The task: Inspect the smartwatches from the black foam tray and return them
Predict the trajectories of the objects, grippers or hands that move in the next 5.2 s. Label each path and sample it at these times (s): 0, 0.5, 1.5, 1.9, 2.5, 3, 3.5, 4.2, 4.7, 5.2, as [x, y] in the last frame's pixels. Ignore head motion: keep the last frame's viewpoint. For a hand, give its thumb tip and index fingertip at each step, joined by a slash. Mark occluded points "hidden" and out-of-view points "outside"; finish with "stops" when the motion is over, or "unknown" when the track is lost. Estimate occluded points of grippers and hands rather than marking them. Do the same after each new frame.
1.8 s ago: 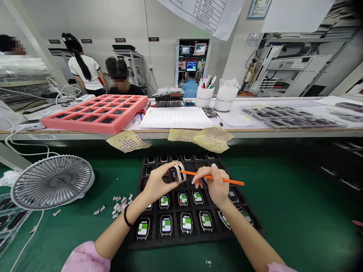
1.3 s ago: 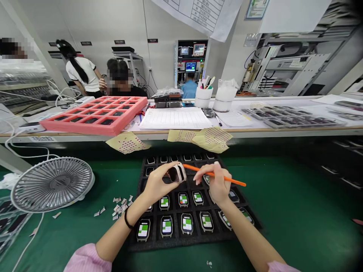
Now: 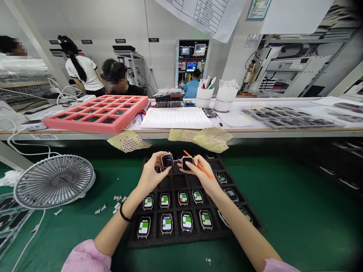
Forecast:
orange stick tool: [197, 164] [194, 160] [224, 167] [218, 165] [196, 158] [198, 160] stops
silver smartwatch: [167, 160] [173, 166] [177, 167] [177, 167] hidden hidden hidden hidden hidden hidden
silver smartwatch: [208, 179] [208, 179] [216, 177] [203, 172] [172, 167] stops
silver smartwatch: [222, 178] [222, 178] [223, 177] [215, 173] [186, 165] stops
left hand: [169, 166]/[167, 155] [179, 172]/[176, 164] [216, 185]/[214, 173] [204, 178]/[203, 166] [175, 163]/[175, 159] [176, 166]/[176, 161] [175, 164]/[176, 160] [172, 162]/[176, 159] [176, 168]/[174, 158] [174, 163]/[175, 159]
right hand: [189, 161]/[197, 165] [187, 155]/[192, 161] [219, 170]/[218, 173] [211, 167]/[208, 165] [186, 157]/[183, 158] [188, 160]/[185, 160] [187, 163]/[184, 159] [189, 161]/[184, 159] [184, 169]/[183, 159] [184, 166]/[183, 160]

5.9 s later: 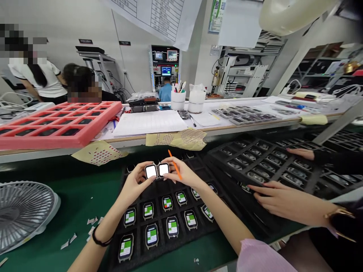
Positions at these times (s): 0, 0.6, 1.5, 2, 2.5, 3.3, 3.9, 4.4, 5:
orange stick tool: [175, 165] [176, 166] [177, 165] [175, 165] [176, 163] [175, 167] [173, 169] [170, 175] [170, 176]
silver smartwatch: [150, 172] [152, 178] [151, 176] [150, 174] [152, 173] [150, 172] [154, 176] [156, 184] [157, 187]
silver smartwatch: [164, 169] [166, 174] [168, 173] [164, 172] [168, 171] [165, 169] [164, 172] [162, 181] [164, 184]
left hand: [155, 175]/[153, 164] [152, 170]/[156, 170] [152, 170]/[155, 168] [156, 177]/[154, 168] [155, 174]/[155, 166] [157, 176]/[154, 166] [158, 182]/[157, 169] [157, 186]/[162, 172] [163, 191]/[165, 176]
right hand: [162, 177]/[162, 164] [165, 169]/[164, 168] [164, 169]/[165, 167] [164, 171]/[163, 166] [163, 168]/[166, 166] [164, 171]/[164, 164] [162, 172]/[161, 166] [160, 183]/[153, 172] [160, 192]/[154, 175]

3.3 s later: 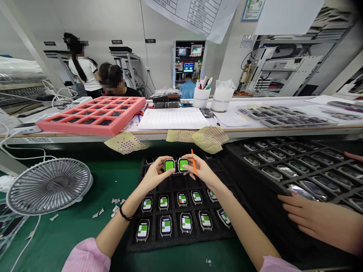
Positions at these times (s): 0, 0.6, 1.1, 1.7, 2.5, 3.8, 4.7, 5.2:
orange stick tool: [194, 164] [192, 165] [189, 170] [190, 172] [228, 191] [227, 195] [197, 173] [220, 174]
silver smartwatch: [169, 165] [173, 170] [175, 177] [176, 180] [176, 181] [177, 183] [177, 178] [175, 179]
silver smartwatch: [184, 165] [183, 167] [181, 176] [183, 179] [183, 179] [185, 181] [184, 174] [184, 177]
left hand: [175, 170]/[172, 160] [176, 176]/[176, 163] [175, 180]/[181, 167] [180, 185]/[184, 171] [180, 186]/[183, 171] [178, 186]/[185, 171] [181, 183]/[182, 168] [183, 187]/[180, 171]
right hand: [183, 166]/[183, 160] [180, 166]/[180, 161] [179, 177]/[173, 166] [179, 185]/[174, 169] [221, 182]/[205, 208] [212, 182]/[198, 206] [180, 180]/[195, 177] [225, 158]/[205, 168]

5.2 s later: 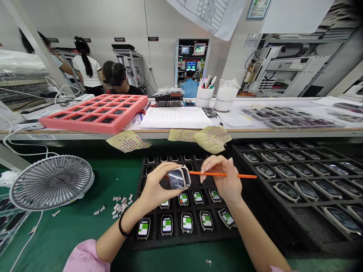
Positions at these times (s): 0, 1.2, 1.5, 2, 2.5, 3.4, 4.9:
orange stick tool: [223, 175] [222, 181] [221, 179] [222, 181] [222, 180] [232, 176] [241, 193]
silver smartwatch: [176, 178] [176, 180] [177, 181] [176, 180] [177, 180] [178, 179] [189, 189]
silver smartwatch: [186, 177] [186, 178] [187, 179] [186, 179] [187, 178] [186, 178] [203, 166]
left hand: [185, 187]/[182, 170] [184, 188]/[183, 170] [184, 188]/[184, 171] [184, 187]/[184, 170] [185, 187]/[184, 170] [185, 191]/[183, 171] [193, 179]/[196, 180]
right hand: [228, 158]/[208, 168] [214, 166]/[204, 181] [216, 163]/[205, 182] [214, 165]/[204, 183] [220, 163]/[203, 180] [242, 159]/[218, 176] [223, 173]/[210, 192]

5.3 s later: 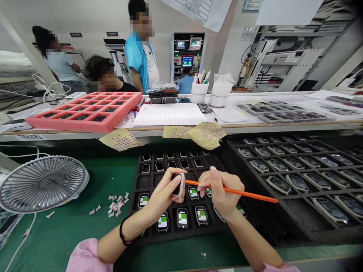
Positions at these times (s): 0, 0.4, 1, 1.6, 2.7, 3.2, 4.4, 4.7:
orange stick tool: [231, 191] [227, 187] [210, 173] [211, 173] [166, 197] [158, 194] [186, 159] [186, 161]
silver smartwatch: [180, 185] [177, 183] [174, 178] [174, 179] [115, 175] stops
silver smartwatch: [143, 199] [143, 199] [143, 199] [143, 199] [143, 199] [145, 201] [161, 166] [162, 170]
silver smartwatch: [159, 201] [159, 201] [159, 201] [159, 201] [159, 201] [155, 199] [175, 166] [174, 166]
left hand: [182, 175]/[186, 175] [177, 177]/[180, 173] [174, 177]/[176, 168] [173, 176]/[176, 166] [139, 189]/[140, 191] [149, 210]/[150, 195] [165, 167]/[167, 157] [163, 164]/[168, 160]
right hand: [209, 171]/[199, 189] [209, 169]/[198, 187] [204, 157]/[196, 176] [204, 157]/[195, 176] [159, 192]/[160, 197] [150, 198]/[151, 194] [177, 160]/[175, 159] [177, 165]/[175, 159]

